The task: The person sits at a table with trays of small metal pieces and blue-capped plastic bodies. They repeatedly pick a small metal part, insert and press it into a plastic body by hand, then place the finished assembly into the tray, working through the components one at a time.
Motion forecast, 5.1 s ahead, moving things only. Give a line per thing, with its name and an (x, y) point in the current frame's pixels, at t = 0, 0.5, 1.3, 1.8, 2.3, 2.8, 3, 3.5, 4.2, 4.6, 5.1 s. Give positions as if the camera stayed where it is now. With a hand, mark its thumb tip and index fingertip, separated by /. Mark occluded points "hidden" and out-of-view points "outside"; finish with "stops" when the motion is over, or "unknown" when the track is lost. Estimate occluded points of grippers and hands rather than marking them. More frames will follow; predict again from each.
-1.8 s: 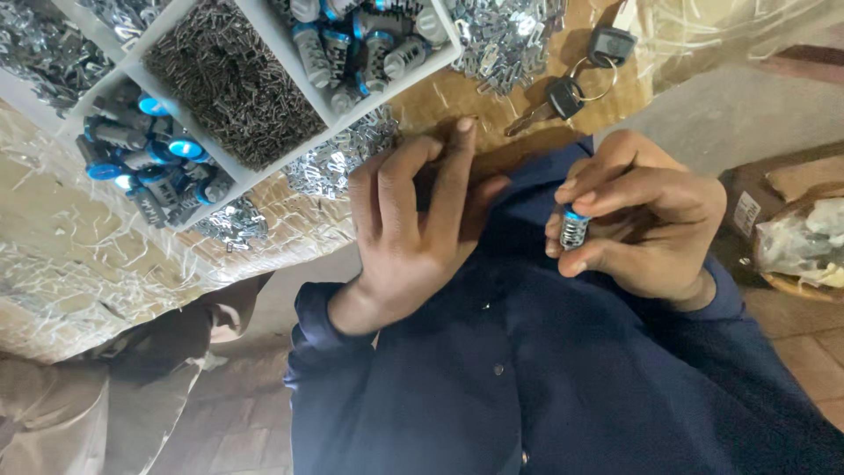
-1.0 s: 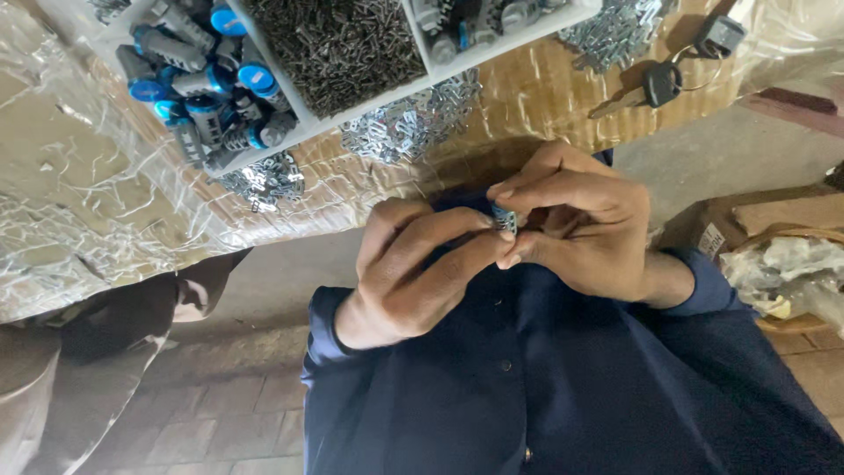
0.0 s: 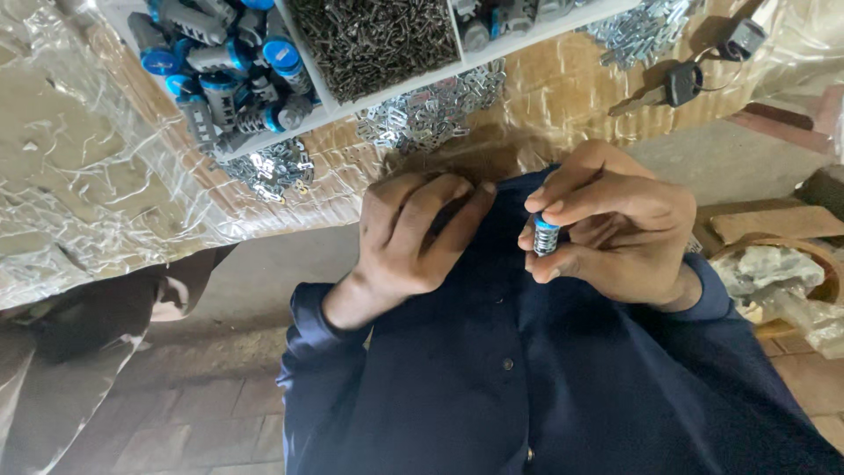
blue-capped grey lock cylinder: (546, 235) (502, 226) (539, 225) (571, 215) (704, 191) (585, 201) (491, 231) (497, 256) hidden hidden hidden
pair of black-headed keys on a ring: (709, 66) (709, 66) (709, 66) (709, 66) (709, 66) (432, 223) (367, 248) (434, 295) hidden hidden hidden
left hand: (471, 203)/(489, 185) (457, 238)/(452, 237) (538, 233)/(538, 233) (575, 222)/(590, 221) (656, 199)/(697, 147) (523, 239)/(503, 211) (405, 251)/(388, 235) (499, 271)/(469, 264) outside outside outside
right hand: (545, 260)/(547, 211) (503, 253)/(504, 201) (538, 253)/(546, 199) (570, 241)/(580, 191) (704, 182)/(729, 170) (591, 201)/(610, 179) (492, 237)/(498, 214) (506, 243)/(516, 240) outside outside outside

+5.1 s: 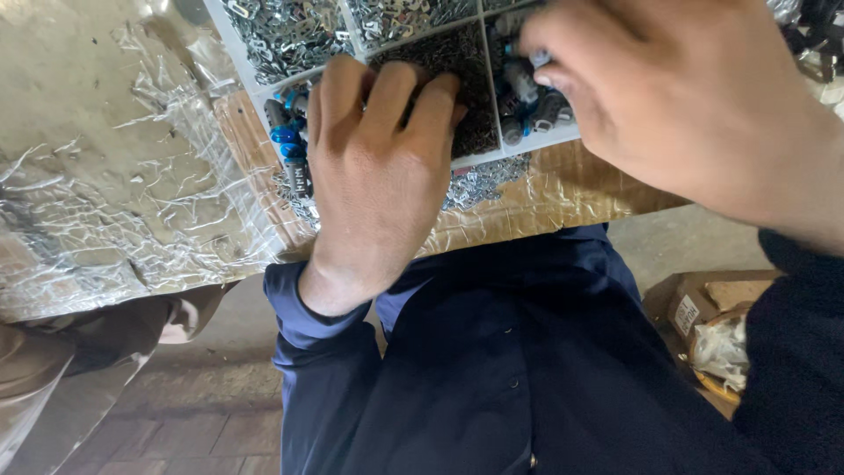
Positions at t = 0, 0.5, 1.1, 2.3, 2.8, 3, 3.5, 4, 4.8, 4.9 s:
blue-capped grey lock cylinder: hidden (479, 84) (468, 97) (503, 64) (489, 86) (490, 87) (474, 111) (481, 116) (488, 108) (488, 113)
left hand: (452, 108)/(441, 90) (438, 107)/(438, 82) (466, 100)/(439, 69) (462, 91)/(443, 68) (479, 124)/(455, 97) (470, 116)/(445, 99) (446, 130)/(418, 127) (449, 139)/(418, 135) (442, 127)/(401, 98) (448, 128)/(406, 104)
right hand: (552, 68)/(556, 48) (493, 130)/(499, 72) (466, 121)/(470, 56) (508, 95)/(516, 33) (505, 123)/(509, 57) (505, 121)/(512, 56) (491, 124)/(493, 90) (500, 141)/(506, 85) (501, 133)/(503, 65) (500, 138)/(506, 74)

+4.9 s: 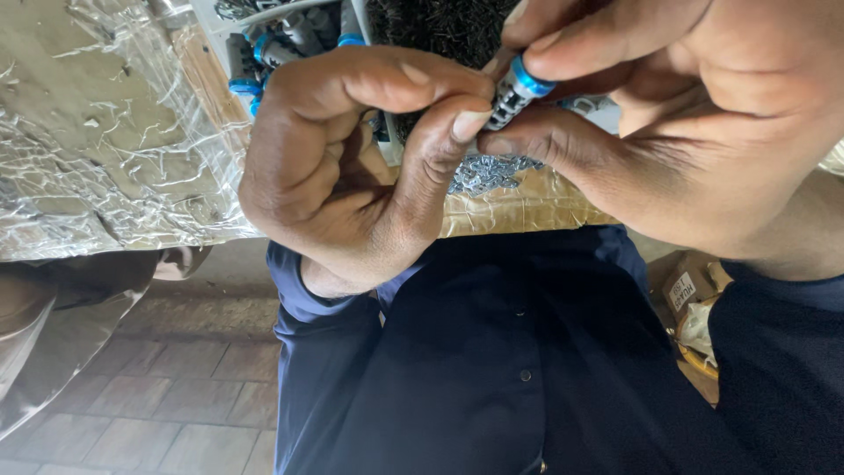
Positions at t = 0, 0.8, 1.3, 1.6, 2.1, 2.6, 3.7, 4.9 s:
blue-capped grey lock cylinder: (516, 92) (516, 59) (516, 71) (509, 91) (528, 35) (522, 51) (517, 93) outside
left hand: (460, 113)/(405, 77) (476, 80)/(433, 68) (428, 75)/(376, 54) (464, 107)/(406, 67) (476, 62)/(468, 28) (484, 91)/(451, 77) (459, 106)/(395, 96) (595, 241)/(621, 228)
right hand: (526, 125)/(549, 42) (539, 101)/(556, 28) (520, 109)/(535, 39) (523, 126)/(524, 61) (542, 78)/(577, 74) (542, 95)/(563, 16) (526, 120)/(559, 51) (773, 280)/outside

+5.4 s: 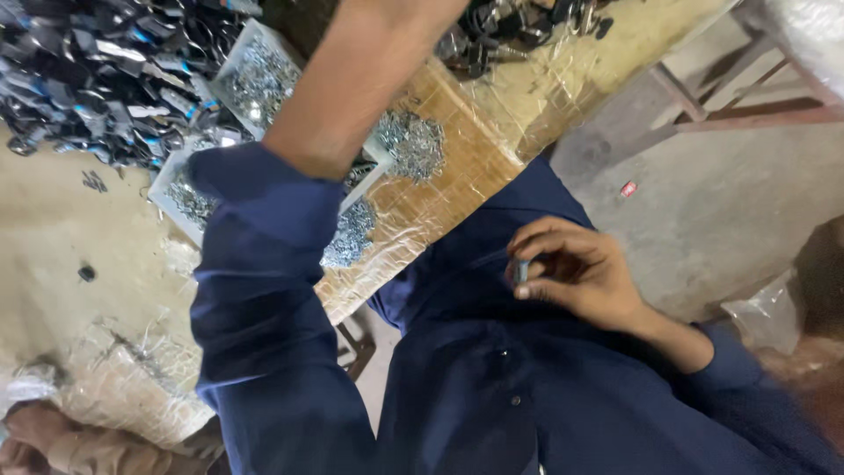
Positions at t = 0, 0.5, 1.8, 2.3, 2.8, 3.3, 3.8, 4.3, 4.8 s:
blue-capped grey lock cylinder: (521, 270) (464, 273) (447, 250) (493, 222) (653, 156) (509, 149) (511, 211) (475, 273) (425, 296)
pair of black-headed keys on a ring: hidden hidden (322, 345) (394, 318) (498, 158) (458, 159) stops
right hand: (521, 290)/(517, 264) (472, 290)/(463, 263) (456, 269)/(444, 239) (494, 241)/(496, 209) (617, 181)/(659, 117) (503, 171)/(514, 126) (508, 235)/(513, 191) (479, 297)/(470, 256) (436, 310)/(419, 281)

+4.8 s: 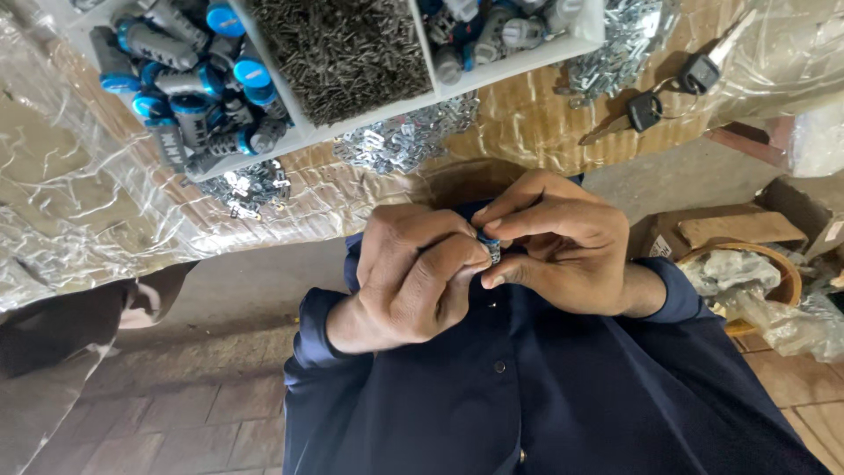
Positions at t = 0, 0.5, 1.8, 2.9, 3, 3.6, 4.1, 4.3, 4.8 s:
blue-capped grey lock cylinder: (489, 248) (458, 272) (493, 241) (571, 249) (552, 253) (526, 242) (586, 235) (605, 254) (489, 241)
left hand: (489, 247)/(470, 240) (463, 300)/(420, 276) (475, 245)/(482, 243) (493, 199)/(498, 190) (482, 207)/(484, 199) (513, 252)/(522, 248) (546, 180)/(557, 129) (520, 197)/(523, 177) (471, 252)/(476, 254)
right hand: (497, 268)/(492, 228) (474, 291)/(459, 269) (496, 265)/(497, 226) (565, 273)/(578, 238) (550, 273)/(559, 235) (528, 268)/(529, 225) (575, 264)/(591, 219) (588, 276)/(612, 230) (492, 265)/(493, 222)

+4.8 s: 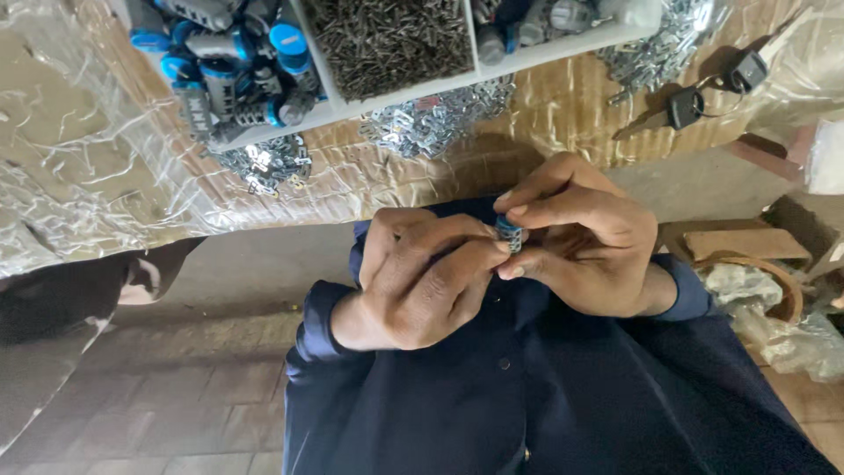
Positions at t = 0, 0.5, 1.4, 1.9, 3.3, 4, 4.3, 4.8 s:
blue-capped grey lock cylinder: (510, 235) (441, 253) (456, 243) (431, 268) (727, 216) (477, 304) hidden hidden
pair of black-headed keys on a ring: (716, 92) (716, 92) (716, 92) (716, 92) (716, 92) (428, 334) hidden hidden
left hand: (491, 245)/(500, 245) (393, 237)/(371, 207) (416, 258)/(399, 260) (414, 273)/(387, 238) (640, 184)/(669, 135) (455, 326)/(465, 312) (347, 94)/(301, 27) outside
right hand: (511, 259)/(516, 216) (451, 281)/(437, 237) (464, 268)/(460, 218) (444, 299)/(424, 253) (715, 223)/(722, 198) (479, 295)/(471, 260) (502, 79)/(518, 21) outside

